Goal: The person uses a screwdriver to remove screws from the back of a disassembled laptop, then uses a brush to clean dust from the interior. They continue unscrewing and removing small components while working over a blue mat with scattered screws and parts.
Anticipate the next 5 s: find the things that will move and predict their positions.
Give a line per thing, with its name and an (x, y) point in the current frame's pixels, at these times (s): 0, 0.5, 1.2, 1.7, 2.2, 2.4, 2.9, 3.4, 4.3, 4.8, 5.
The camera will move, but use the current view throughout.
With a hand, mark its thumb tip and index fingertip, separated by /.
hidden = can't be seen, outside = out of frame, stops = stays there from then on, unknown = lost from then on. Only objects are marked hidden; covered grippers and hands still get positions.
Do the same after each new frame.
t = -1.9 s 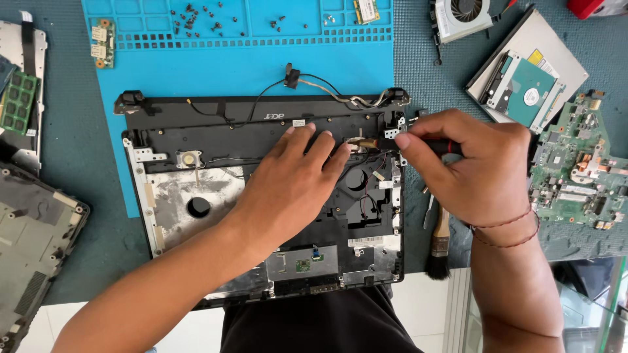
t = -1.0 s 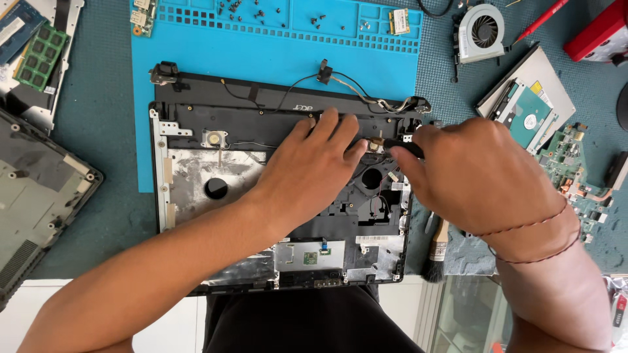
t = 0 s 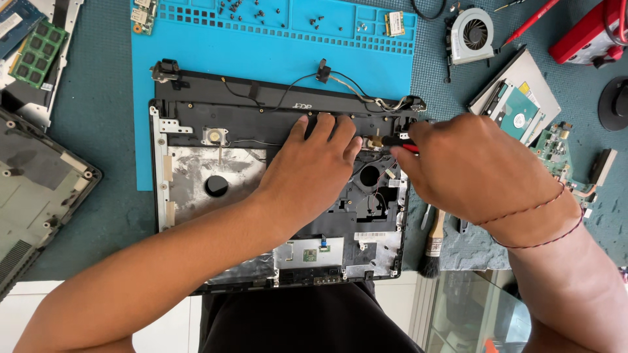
black and red screwdriver: (400, 144) (386, 144) (392, 143) (396, 138) (394, 139) (392, 139) (378, 137) (389, 138) (440, 167) (430, 192) (422, 212)
small metal screwdriver bit: hidden hidden hidden hidden hidden hidden hidden hidden (394, 145) (392, 173) (390, 197)
left hand: (351, 152)/(347, 139) (348, 152)/(341, 142) (339, 119)/(350, 105) (337, 118)/(351, 105) (337, 112)/(335, 125) (329, 111)/(343, 124) (331, 113)/(347, 118) (333, 114)/(347, 118) (331, 143)/(341, 137) (394, 181)/(393, 164) (398, 197)/(397, 193)
right hand: (399, 157)/(434, 147) (398, 155)/(418, 153) (401, 153)/(426, 154) (399, 146)/(426, 150) (395, 148)/(430, 149) (390, 149)/(422, 147) (425, 144)/(412, 151) (386, 147)/(424, 145) (445, 166)/(442, 169) (440, 196)/(427, 189) (430, 221)/(414, 207)

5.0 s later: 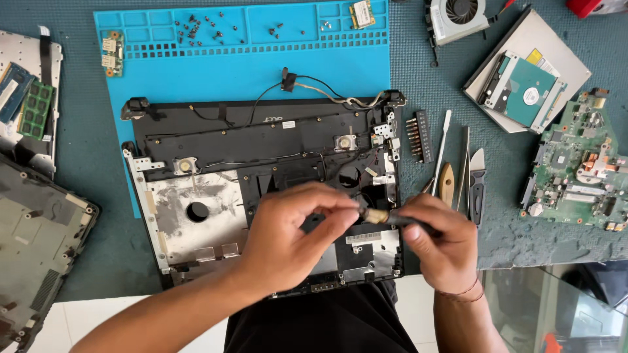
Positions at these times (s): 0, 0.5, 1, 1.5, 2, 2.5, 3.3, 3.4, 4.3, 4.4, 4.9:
black and red screwdriver: (402, 221) (393, 249) (386, 249) (400, 256) (407, 243) (477, 218) (446, 138) (471, 148) (493, 231) (490, 228) (495, 219)
black screwdriver bit holder: (420, 137) (420, 137) (420, 137) (420, 137) (420, 137) (420, 137) (419, 132) (435, 131) (471, 208) (464, 204) (451, 183)
small metal screwdriver bit: (358, 210) (356, 237) (374, 245) (404, 251) (404, 164) hidden hidden hidden hidden hidden hidden
left hand: (354, 214)/(358, 208) (361, 241)/(360, 232) (384, 252)/(384, 239) (406, 258)/(407, 246) (403, 168)/(401, 170) (426, 190)/(425, 196) (413, 165)/(416, 158) (423, 169)/(431, 142) (470, 233)/(474, 217) (461, 223)/(466, 215) (420, 182)/(422, 176)
right hand: (409, 230)/(396, 214) (380, 249)/(375, 234) (388, 257)/(379, 226) (398, 263)/(384, 242) (402, 256)/(405, 242) (475, 226)/(466, 220) (418, 150)/(439, 139) (433, 148)/(453, 142) (449, 216)/(461, 211) (447, 213)/(459, 209) (462, 197)/(470, 189)

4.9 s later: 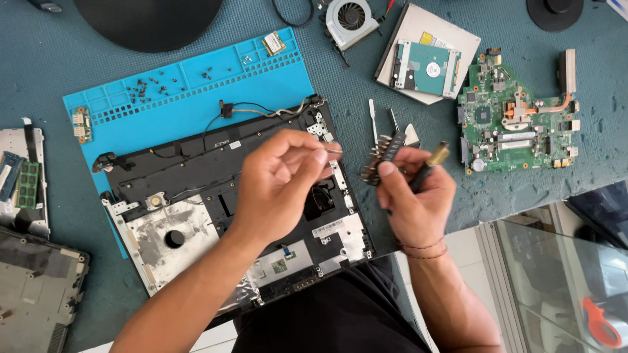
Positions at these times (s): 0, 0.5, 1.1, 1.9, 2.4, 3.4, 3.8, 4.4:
black and red screwdriver: (420, 176) (386, 160) (354, 207) (337, 218) (319, 200) (311, 140) (311, 141) (306, 136)
black screwdriver bit holder: (384, 159) (355, 147) (355, 151) (355, 151) (355, 151) hidden hidden hidden
thin metal screwdriver bit: (332, 151) (307, 157) (317, 188) (293, 217) (266, 197) (278, 154) (281, 154) hidden
left hand: (324, 155)/(327, 151) (293, 151)/(293, 152) (306, 184)/(304, 180) (279, 226)/(278, 223) (256, 203)/(257, 202) (284, 172)/(277, 157) (286, 173)/(278, 157) (283, 171)/(284, 149)
right hand: (387, 165)/(394, 157) (358, 152)/(373, 149) (335, 206)/(320, 193) (321, 222)/(325, 217) (314, 210)/(301, 184) (301, 140)/(316, 128) (300, 142)/(315, 129) (290, 140)/(309, 128)

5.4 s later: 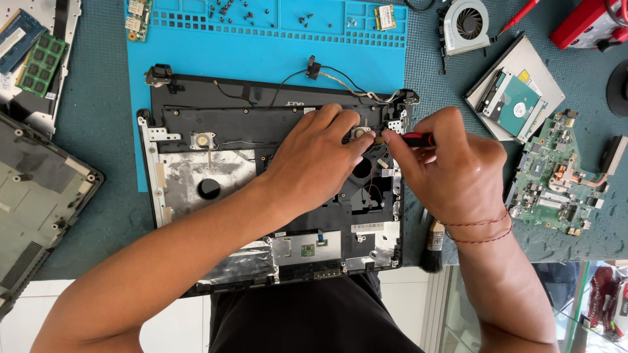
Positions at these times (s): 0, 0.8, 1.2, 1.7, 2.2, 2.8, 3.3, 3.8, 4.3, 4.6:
black and red screwdriver: (412, 139) (411, 144) (400, 146) (398, 144) (390, 144) (400, 138) (394, 140) (410, 138) (402, 145) (398, 145)
left hand: (357, 157)/(367, 133) (359, 160)/(361, 129) (358, 160)/(359, 127) (357, 161)/(360, 127) (356, 162)/(357, 131) (355, 164)/(354, 136) (349, 182)/(353, 140) stops
right hand: (385, 134)/(422, 138) (395, 145)/(418, 144) (395, 157)/(430, 155) (404, 154)/(418, 151) (391, 156)/(422, 158) (389, 150)/(432, 129) (395, 146)/(401, 151) (408, 140)/(407, 132) (396, 146)/(397, 139) (393, 148)/(395, 145)

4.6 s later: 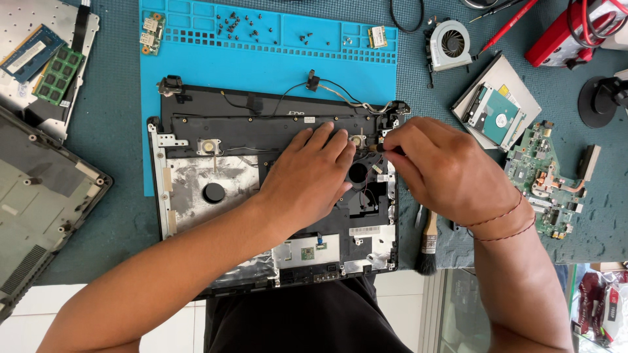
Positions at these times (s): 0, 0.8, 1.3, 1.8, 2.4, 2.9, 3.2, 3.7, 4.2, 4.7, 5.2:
black and red screwdriver: (392, 149) (395, 146) (395, 146) (403, 142) (398, 144) (403, 139) (400, 138) (395, 145) (399, 143) (408, 142) (402, 147)
right hand: (388, 152)/(390, 150) (393, 146)/(388, 143) (394, 147)/(393, 141) (395, 139)/(404, 135) (393, 144)/(397, 137) (394, 136)/(406, 132) (386, 137)/(406, 128) (402, 144)/(394, 137) (383, 145)/(401, 131) (397, 132)/(410, 132) (404, 147)/(397, 140)

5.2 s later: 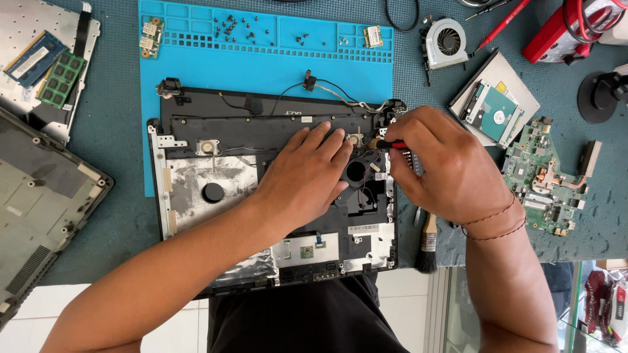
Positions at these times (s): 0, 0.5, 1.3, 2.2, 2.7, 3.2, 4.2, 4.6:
black and red screwdriver: (396, 144) (402, 143) (396, 145) (404, 144) (424, 162) (416, 168) (398, 137) (391, 130)
thin metal screwdriver bit: hidden hidden hidden (377, 152) (371, 167) (365, 169) (356, 138) (351, 134)
left hand: (343, 185)/(347, 143) (343, 185)/(347, 144) (350, 185)/(348, 143) (349, 184)/(349, 143) (360, 174)/(366, 166) (354, 174)/(362, 173) (343, 163)/(348, 134) (343, 160)/(342, 135)
right hand: (398, 143)/(391, 137) (392, 140)/(404, 134) (391, 145)/(396, 136) (412, 148)/(405, 140) (431, 164)/(448, 149) (422, 166)/(434, 162) (390, 124)/(405, 134) (383, 116)/(397, 126)

